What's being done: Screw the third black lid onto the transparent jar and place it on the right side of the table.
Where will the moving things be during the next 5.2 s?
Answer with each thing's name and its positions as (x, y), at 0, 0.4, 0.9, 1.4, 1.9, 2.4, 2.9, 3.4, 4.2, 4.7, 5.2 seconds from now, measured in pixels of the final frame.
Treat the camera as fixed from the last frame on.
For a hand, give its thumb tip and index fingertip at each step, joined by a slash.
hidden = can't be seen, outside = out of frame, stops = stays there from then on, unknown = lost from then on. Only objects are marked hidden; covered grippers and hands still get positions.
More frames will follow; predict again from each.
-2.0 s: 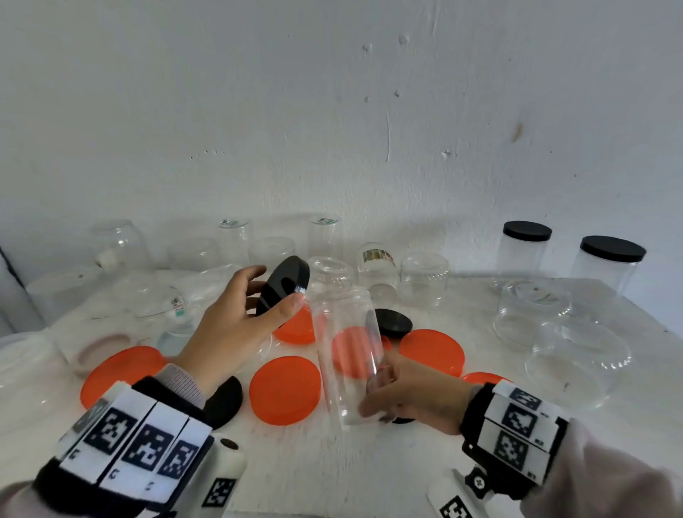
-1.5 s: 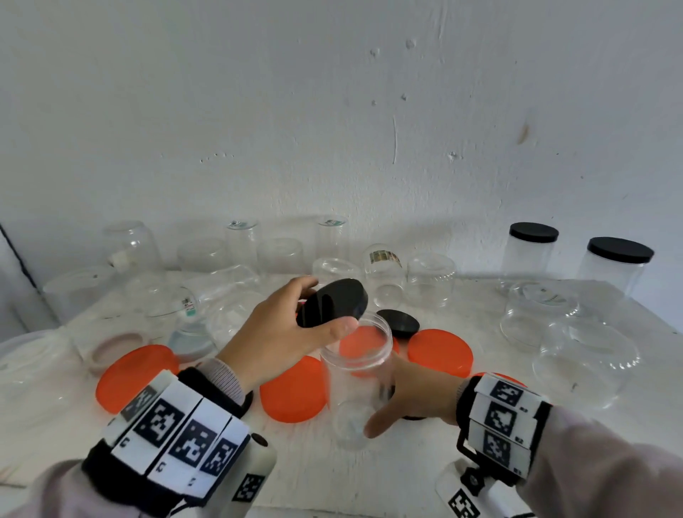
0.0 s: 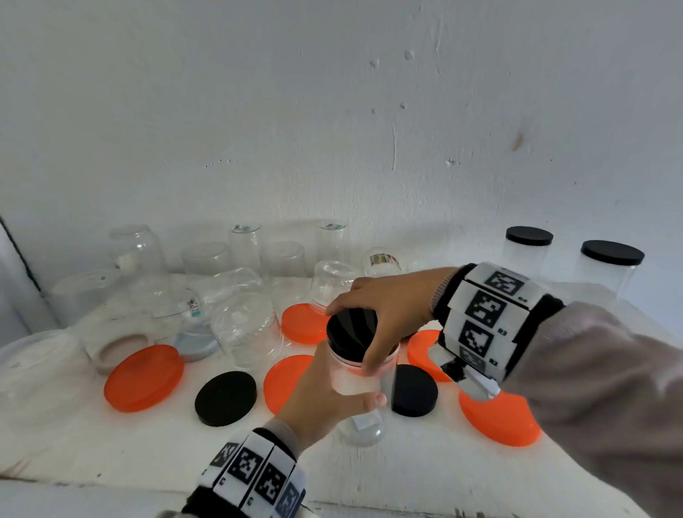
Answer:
right hand: (357, 372)/(322, 312) (362, 366)/(324, 318) (374, 367)/(322, 324) (340, 366)/(339, 318) (349, 369)/(332, 318) (355, 368)/(329, 315) (360, 369)/(326, 316) (336, 366)/(356, 316) (337, 363)/(352, 320) (343, 367)/(334, 321) (356, 373)/(334, 316)

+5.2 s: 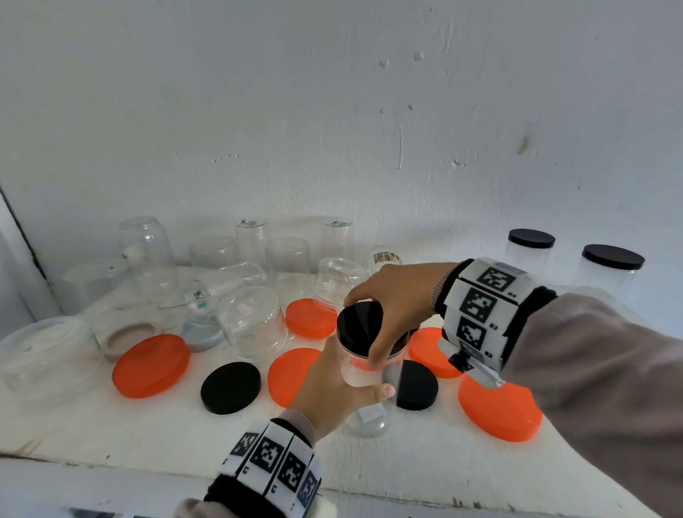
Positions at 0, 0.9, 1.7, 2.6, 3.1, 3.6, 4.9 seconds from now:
right hand: (361, 364)/(340, 310) (355, 361)/(343, 309) (351, 360)/(333, 314) (341, 356)/(359, 318) (348, 361)/(347, 322) (350, 357)/(351, 314) (347, 356)/(350, 317)

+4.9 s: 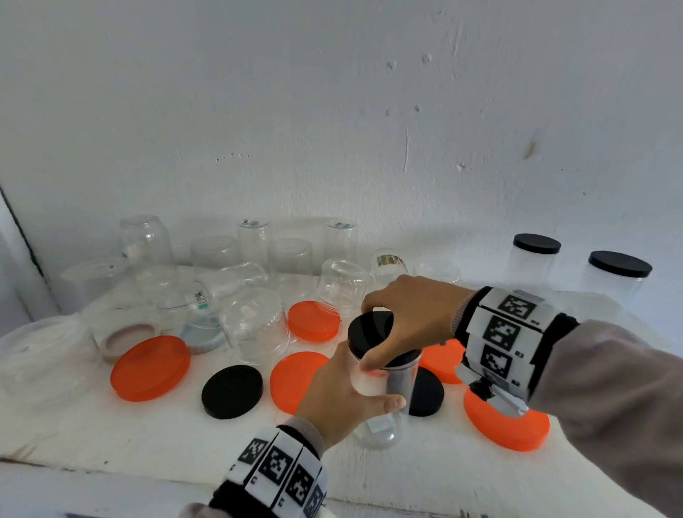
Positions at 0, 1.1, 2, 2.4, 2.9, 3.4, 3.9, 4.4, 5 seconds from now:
left hand: (404, 397)/(377, 331) (405, 394)/(374, 340) (406, 395)/(373, 335) (405, 394)/(375, 336) (405, 394)/(373, 344) (405, 394)/(374, 337) stops
right hand: (355, 363)/(357, 322) (344, 352)/(374, 315) (361, 366)/(352, 308) (344, 355)/(371, 316) (348, 361)/(355, 315) (344, 356)/(356, 317) (350, 358)/(357, 318) (345, 355)/(356, 318) (342, 356)/(355, 317)

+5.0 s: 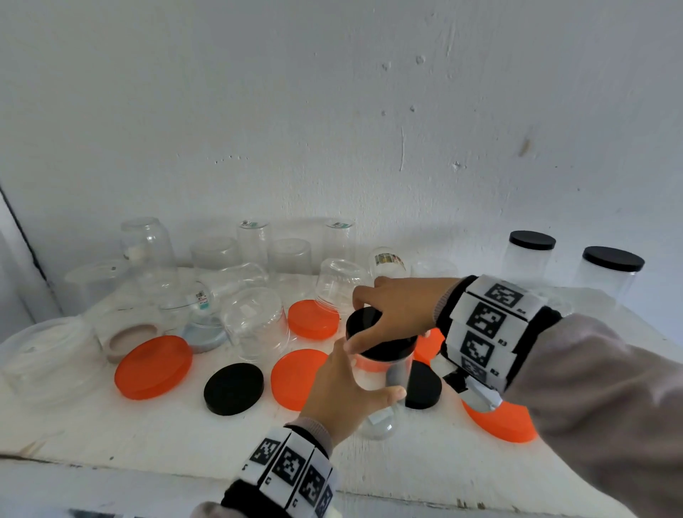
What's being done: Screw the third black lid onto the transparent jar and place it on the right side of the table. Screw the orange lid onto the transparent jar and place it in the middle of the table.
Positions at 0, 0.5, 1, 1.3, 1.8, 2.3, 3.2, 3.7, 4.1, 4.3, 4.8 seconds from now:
black lid: (381, 334) (380, 333) (381, 333) (381, 333) (382, 334) (385, 334) (677, 274) (653, 283) (665, 289) stops
tall transparent jar: (380, 387) (379, 386) (380, 387) (381, 386) (382, 387) (383, 388) (662, 310) (640, 326) (643, 332) stops
orange lid: hidden hidden hidden hidden hidden hidden (376, 347) (374, 349) (368, 350) (367, 343) (363, 340)
left hand: (403, 389)/(372, 332) (402, 388)/(372, 332) (402, 387)/(374, 336) (403, 387)/(369, 335) (402, 385)/(372, 337) (398, 398)/(372, 330) (397, 350)/(386, 312) (392, 355)/(378, 319) (382, 370)/(368, 323) (382, 363)/(362, 315) (384, 359)/(350, 311)
right hand: (340, 350)/(353, 313) (340, 349)/(356, 313) (343, 351)/(359, 312) (368, 364)/(339, 315) (351, 353)/(350, 318) (360, 352)/(353, 311) (651, 288)/(680, 255) (626, 297)/(651, 286) (550, 316)/(586, 297) (536, 353)/(572, 314) (539, 358)/(564, 295)

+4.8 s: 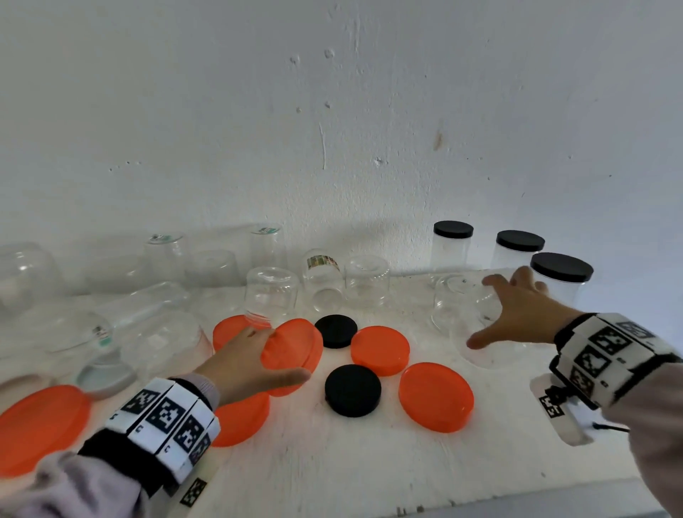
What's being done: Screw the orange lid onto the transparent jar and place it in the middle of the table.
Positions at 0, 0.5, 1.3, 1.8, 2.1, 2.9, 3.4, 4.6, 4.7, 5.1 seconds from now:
orange lid: (290, 356) (265, 344) (260, 364) (309, 382) (314, 382) (297, 387) (301, 392) (306, 389) stops
short wide transparent jar: (494, 328) (337, 372) (307, 412) (305, 429) (309, 429) (304, 433) stops
left hand: (311, 375)/(277, 325) (277, 346)/(275, 337) (275, 367)/(265, 357) (325, 409)/(297, 338) (329, 413)/(303, 337) (303, 449)/(278, 360) (307, 447)/(289, 373) (314, 451)/(291, 371) stops
right hand: (463, 347)/(480, 281) (347, 399)/(350, 336) (317, 455)/(324, 384) (318, 453)/(305, 376) (322, 447)/(310, 373) (306, 427)/(280, 342) (305, 431)/(258, 361) (283, 434)/(271, 357) (281, 435)/(273, 356) (290, 434)/(266, 359)

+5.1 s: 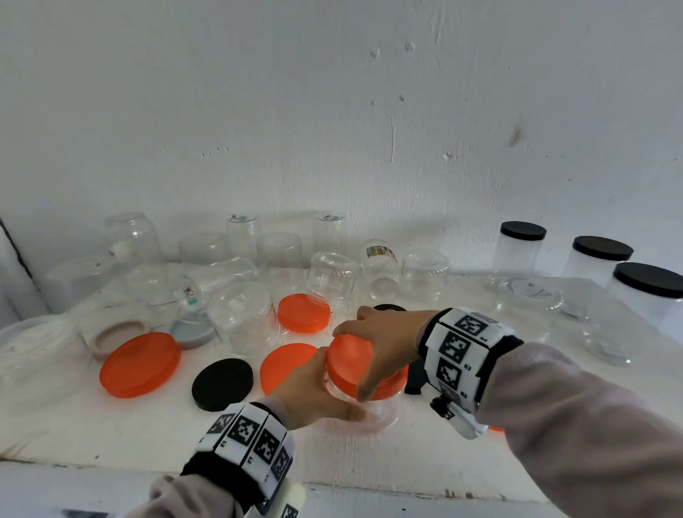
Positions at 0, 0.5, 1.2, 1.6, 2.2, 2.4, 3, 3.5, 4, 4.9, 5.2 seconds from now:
right hand: (351, 401)/(330, 333) (367, 399)/(325, 339) (336, 395)/(337, 329) (327, 386)/(346, 330) (343, 400)/(335, 327) (342, 395)/(335, 334) (328, 389)/(352, 335) (329, 381)/(358, 334) (342, 389)/(353, 332) (337, 391)/(343, 333) (359, 400)/(336, 333)

